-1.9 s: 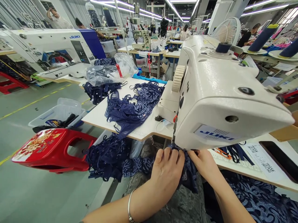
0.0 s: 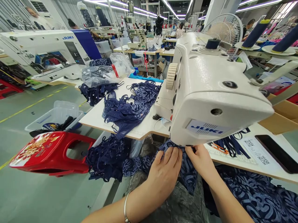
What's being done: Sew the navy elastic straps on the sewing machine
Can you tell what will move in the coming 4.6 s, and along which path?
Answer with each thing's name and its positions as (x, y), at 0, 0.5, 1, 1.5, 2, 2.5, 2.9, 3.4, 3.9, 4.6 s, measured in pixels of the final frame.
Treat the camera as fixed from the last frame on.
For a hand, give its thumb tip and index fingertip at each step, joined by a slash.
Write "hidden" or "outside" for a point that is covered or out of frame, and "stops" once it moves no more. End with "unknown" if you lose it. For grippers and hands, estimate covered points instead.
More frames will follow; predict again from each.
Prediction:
navy patterned lace bra: (187, 168) (188, 168) (186, 165) (189, 164) (205, 200) (188, 182) (179, 186) (182, 178) (179, 175) (175, 177)
navy elastic strap: hidden hidden hidden hidden hidden (220, 121) (218, 142) (201, 144) (200, 143) (195, 144)
left hand: (177, 162)/(180, 151) (176, 161)/(180, 150) (174, 159)/(179, 149) (190, 175)/(185, 154) (194, 186)/(200, 191) (179, 160)/(181, 161) (182, 163)/(180, 164) (181, 157)/(179, 152) (181, 163)/(187, 160) (178, 160)/(182, 158)
right hand: (186, 145)/(186, 144) (186, 145)/(186, 145) (188, 143)/(187, 147) (194, 149)/(192, 151) (211, 144)/(206, 146) (218, 124)/(220, 128) (220, 141)/(215, 140) (192, 147)/(191, 143) (191, 146)/(190, 145) (185, 148)/(185, 146)

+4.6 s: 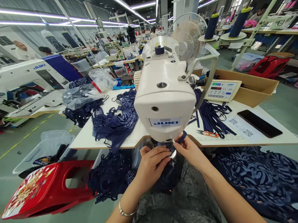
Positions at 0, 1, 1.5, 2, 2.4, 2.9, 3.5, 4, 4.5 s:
navy patterned lace bra: (169, 173) (168, 173) (174, 173) (176, 174) (175, 175) (175, 174) (176, 174) (176, 173) (174, 169)
navy elastic strap: (182, 138) (176, 141) hidden hidden hidden hidden hidden hidden hidden
left hand: (168, 157)/(172, 154) (171, 158)/(173, 150) (173, 155)/(171, 146) stops
right hand: (173, 143)/(174, 141) (173, 135)/(173, 133) (170, 134)/(165, 132) (170, 133)/(165, 129) (168, 135)/(166, 135) (169, 134)/(165, 132) (170, 133)/(166, 134) (169, 134)/(165, 133) (176, 145)/(177, 151)

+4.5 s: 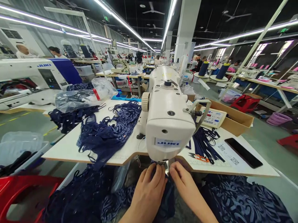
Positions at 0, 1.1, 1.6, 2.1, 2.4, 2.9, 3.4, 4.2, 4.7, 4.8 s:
navy patterned lace bra: (167, 195) (161, 197) (168, 189) (169, 188) (171, 188) (175, 186) (172, 184) (137, 176) (136, 178) (135, 178)
left hand: (163, 177)/(165, 167) (156, 186)/(163, 174) (164, 181)/(166, 169) (164, 178)/(166, 166) (165, 178)/(165, 167) (171, 183)/(165, 167) (181, 204)/(168, 170) (155, 190)/(165, 177) (151, 186)/(164, 174) (149, 185)/(163, 172)
right hand: (170, 167)/(170, 174) (165, 169)/(165, 172) (169, 161)/(171, 161) (169, 160)/(171, 159) (170, 161)/(171, 162) (191, 173)/(192, 174) (196, 174)/(204, 183) (169, 166)/(169, 160) (171, 168)/(166, 161) (170, 165)/(165, 164)

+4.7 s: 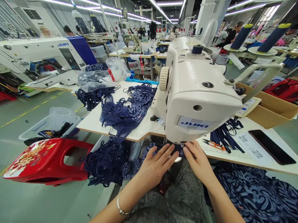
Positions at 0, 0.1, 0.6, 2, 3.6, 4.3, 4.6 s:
navy patterned lace bra: (150, 153) (149, 152) (147, 153) (147, 152) (223, 186) (173, 181) (177, 181)
navy elastic strap: hidden hidden hidden hidden (147, 165) (176, 160) (177, 159)
left hand: (164, 161)/(177, 153) (162, 160)/(176, 152) (160, 160)/(175, 150) (163, 159)/(174, 150) (119, 160)/(116, 165) (174, 158)/(172, 165) (174, 163)/(174, 168)
right hand: (185, 149)/(180, 142) (184, 147)/(179, 144) (182, 144)/(181, 151) (183, 144)/(177, 145) unknown

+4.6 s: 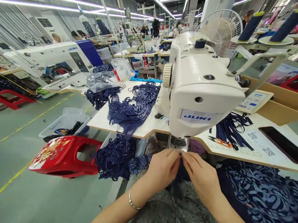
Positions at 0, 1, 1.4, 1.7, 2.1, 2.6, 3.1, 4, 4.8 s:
navy patterned lace bra: (182, 175) (234, 182) (234, 184) (237, 189) (235, 189) (239, 192) (240, 191) stops
navy elastic strap: (181, 154) (189, 165) (183, 167) (185, 165) (185, 165) (196, 163) (195, 163) (199, 167) (193, 155)
left hand: (178, 158)/(178, 162) (184, 165)/(185, 164) (174, 162)/(177, 162) (186, 168)/(186, 162) (186, 170)/(182, 175) (184, 170)/(184, 172) (186, 170)/(181, 174) (185, 171)/(186, 173) (183, 164)/(184, 165)
right hand: (186, 160)/(180, 153) (193, 163)/(190, 155) (192, 167)/(189, 170) (189, 161)/(184, 164) (189, 166)/(182, 168) (189, 168)/(188, 169) (187, 165)/(187, 166) (189, 170)/(191, 173) (187, 158)/(187, 157)

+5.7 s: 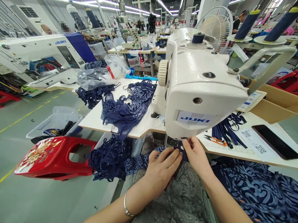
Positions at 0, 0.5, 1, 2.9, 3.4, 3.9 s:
navy patterned lace bra: (231, 183) (232, 178) (233, 176) (173, 169) (161, 169) (253, 189)
navy elastic strap: (179, 146) (179, 142) (179, 141) (193, 169) hidden hidden
left hand: (173, 164)/(181, 156) (180, 156)/(181, 146) (180, 156)/(181, 145) (168, 165)/(164, 151) (138, 157)/(141, 152) unknown
right hand: (183, 139)/(183, 143) (182, 134)/(177, 128) (180, 132)/(176, 126) (184, 170)/(183, 165) unknown

